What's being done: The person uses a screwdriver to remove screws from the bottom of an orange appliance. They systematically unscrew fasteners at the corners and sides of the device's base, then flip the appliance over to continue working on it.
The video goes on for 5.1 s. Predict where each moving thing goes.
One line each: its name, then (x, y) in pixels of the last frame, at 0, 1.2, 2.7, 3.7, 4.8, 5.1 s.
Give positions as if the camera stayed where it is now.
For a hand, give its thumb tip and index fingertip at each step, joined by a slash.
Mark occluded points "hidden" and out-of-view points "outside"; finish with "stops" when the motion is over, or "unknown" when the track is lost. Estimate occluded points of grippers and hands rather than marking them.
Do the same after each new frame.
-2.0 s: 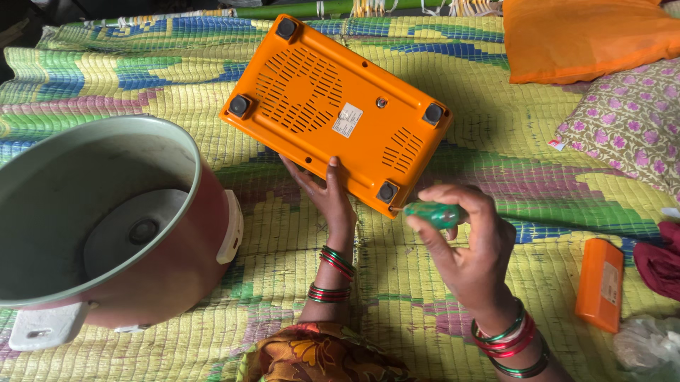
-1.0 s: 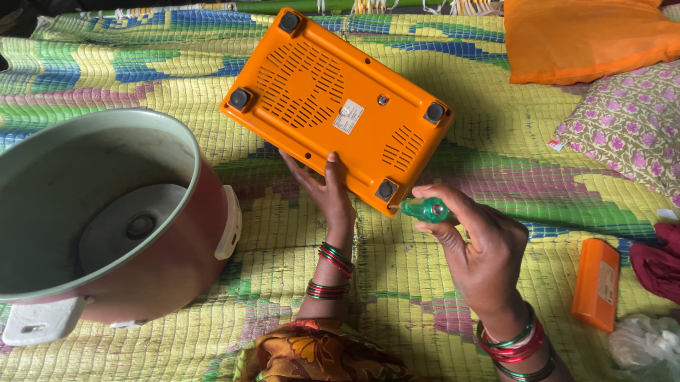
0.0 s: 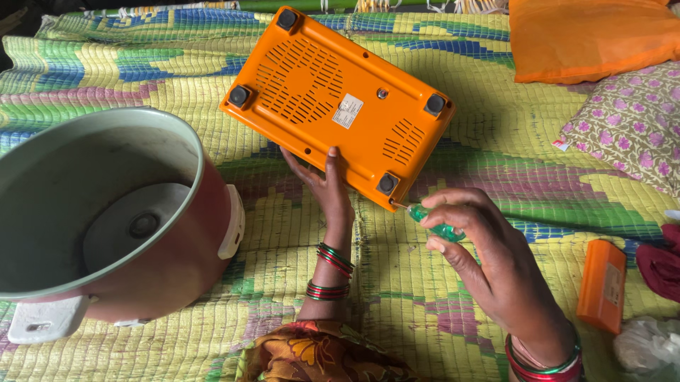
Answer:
green-handled screwdriver: (428, 219) (430, 218) (412, 215) (407, 217) (402, 199) (404, 184)
right hand: (430, 246)/(431, 221) (418, 224)/(418, 206) (413, 218)/(412, 197) (404, 219)/(410, 199) (372, 219)/(381, 218) (368, 189)/(381, 195)

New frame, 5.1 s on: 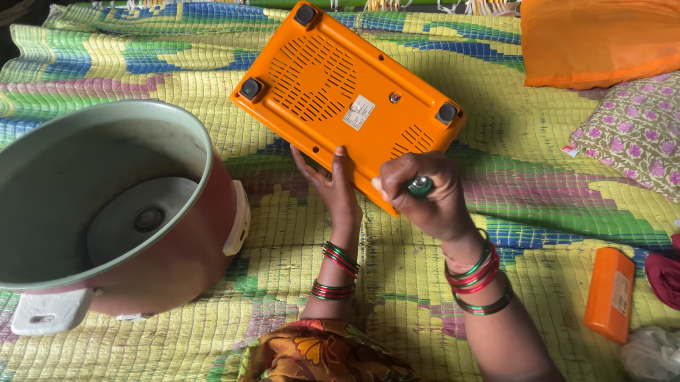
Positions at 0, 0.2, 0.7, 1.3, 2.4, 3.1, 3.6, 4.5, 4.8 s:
green-handled screwdriver: (419, 188) (398, 199) (410, 192) (416, 196) (402, 196) (432, 201) (548, 189) (452, 167) (456, 166)
left hand: (340, 151)/(294, 147) (337, 151)/(292, 145) (341, 150)/(293, 145) (336, 146)/(289, 144) (336, 150)/(292, 147) (341, 146)/(290, 147) (339, 146)/(298, 147) (357, 153)/(306, 151) (361, 153)/(311, 152)
right hand: (381, 191)/(394, 198) (361, 193)/(370, 201) (385, 163)/(391, 171) (425, 207)/(407, 178) (391, 197)/(396, 177) (429, 207)/(439, 177) (524, 165)/(526, 152) (424, 164)/(451, 134) (428, 163)/(455, 136)

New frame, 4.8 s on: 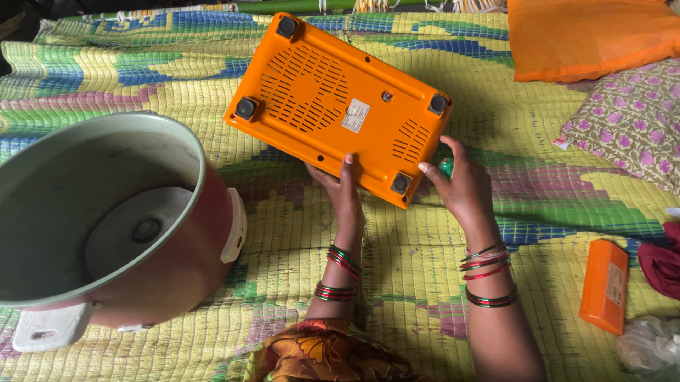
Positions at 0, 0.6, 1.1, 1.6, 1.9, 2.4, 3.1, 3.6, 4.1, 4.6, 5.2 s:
orange and white appliance: (339, 110) (343, 116) (348, 116) (349, 115) (347, 114) (337, 114) (343, 115) (353, 118) (364, 120) (364, 121) (367, 115)
green-handled screwdriver: (446, 168) (445, 172) (443, 172) (442, 175) (443, 175) (436, 173) (444, 173) (451, 175) (447, 180) (371, 198) (386, 178)
left hand: (351, 158)/(303, 159) (358, 167)/(309, 167) (362, 166)/(311, 168) (355, 166)/(301, 170) (328, 160)/(274, 167) (315, 152)/(265, 151) (305, 152)/(246, 148) (299, 149)/(247, 134) (328, 145)/(269, 126) (320, 149)/(270, 129) (292, 159)/(286, 158)
right hand: (419, 166)/(444, 138) (422, 170)/(445, 141) (420, 172)/(440, 149) (416, 180)/(439, 150) (416, 178)/(438, 149) (411, 172)/(432, 142) (419, 177)/(441, 147) (429, 180)/(447, 153) (423, 182)/(440, 159) (349, 199)/(370, 161) (372, 180)/(389, 145)

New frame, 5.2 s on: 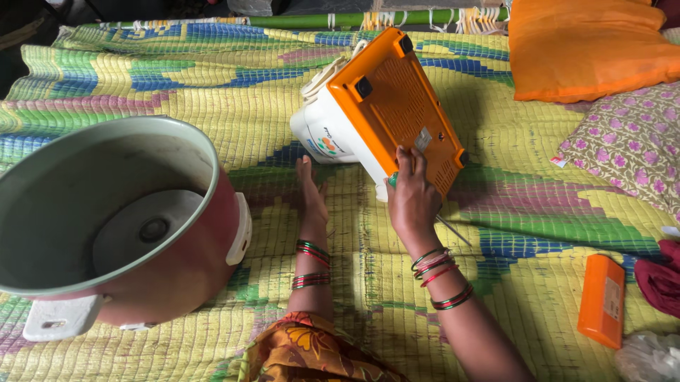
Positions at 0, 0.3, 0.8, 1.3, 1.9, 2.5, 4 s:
green-handled screwdriver: (395, 183) (397, 181) (399, 188) (401, 188) (424, 186) (442, 187) (388, 272)
left hand: (306, 159)/(298, 159) (297, 155)/(297, 152) (287, 119)/(304, 115) (292, 119)/(306, 115) (269, 139)/(301, 132) (288, 136)/(305, 134) (278, 146)/(292, 138)
right hand: (384, 181)/(403, 147) (384, 178)/(406, 150) (388, 176)/(403, 154) (387, 175)/(405, 155) (404, 177)/(418, 159) (417, 179)/(426, 163) (607, 215)/(635, 208)

